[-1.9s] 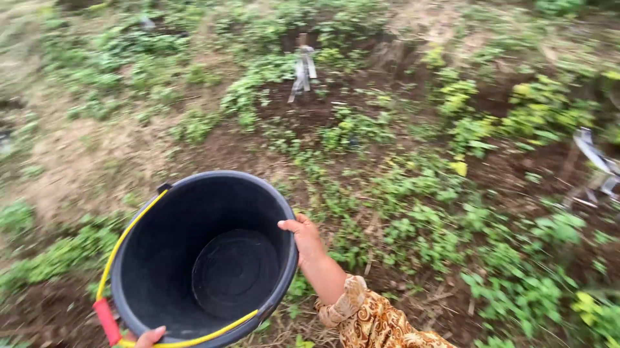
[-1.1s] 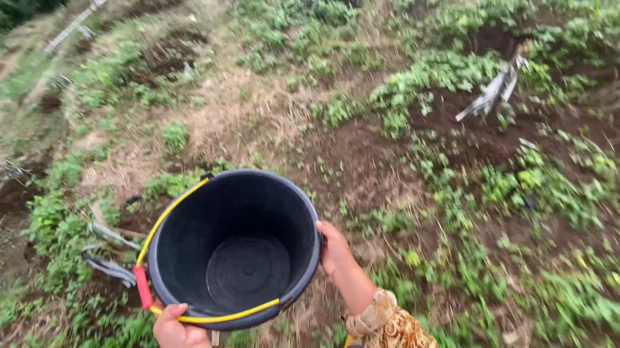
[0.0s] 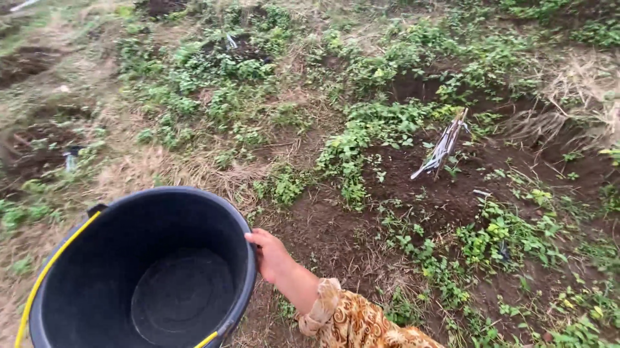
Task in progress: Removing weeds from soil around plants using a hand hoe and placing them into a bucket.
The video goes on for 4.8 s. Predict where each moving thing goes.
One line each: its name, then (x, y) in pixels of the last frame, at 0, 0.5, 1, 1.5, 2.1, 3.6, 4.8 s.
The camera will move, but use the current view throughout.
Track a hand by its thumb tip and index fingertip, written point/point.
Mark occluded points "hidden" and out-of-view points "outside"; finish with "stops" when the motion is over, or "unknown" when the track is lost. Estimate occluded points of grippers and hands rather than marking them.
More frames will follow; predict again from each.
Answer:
black bucket with yellow handle: (143, 276) (123, 319) outside outside outside (131, 313) (188, 230)
right hand: (245, 235)/(249, 231) (227, 261)/(231, 256) (217, 284)/(211, 277) (215, 342)/(209, 338) outside (235, 261)/(227, 263) (278, 220)/(272, 218)

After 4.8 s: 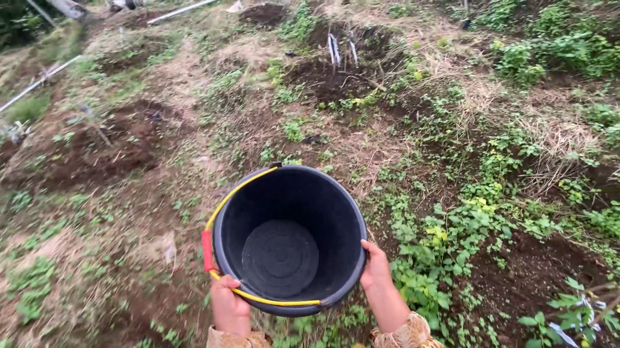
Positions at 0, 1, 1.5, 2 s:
black bucket with yellow handle: (289, 240) (290, 165) (288, 134) (301, 114)
left hand: (236, 285)/(224, 263) (245, 194)/(237, 182) (249, 156)/(243, 148) (266, 126)/(263, 124)
right hand: (364, 244)/(358, 241) (351, 167)/(344, 167) (343, 136)/(342, 136) (351, 118)/(348, 119)

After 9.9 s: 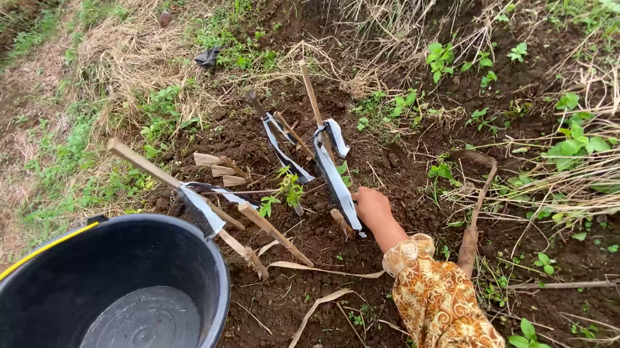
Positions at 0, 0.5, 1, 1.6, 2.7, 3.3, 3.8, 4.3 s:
small bunch of green weeds: (344, 176) (349, 173) (349, 169) (334, 181) (129, 326) (136, 320) (132, 324) (135, 319)
tall wooden stake with black-and-white ribbon: (318, 118) (318, 118) (318, 118) (318, 118) (323, 127) (293, 139) (276, 144) (276, 144)
right hand: (356, 204)/(355, 204) (354, 203)/(356, 201) (348, 199)/(350, 196) (315, 184)/(319, 183) (317, 96)/(312, 89) (291, 119)/(289, 97) (317, 208)/(312, 207) (320, 222)/(310, 218)

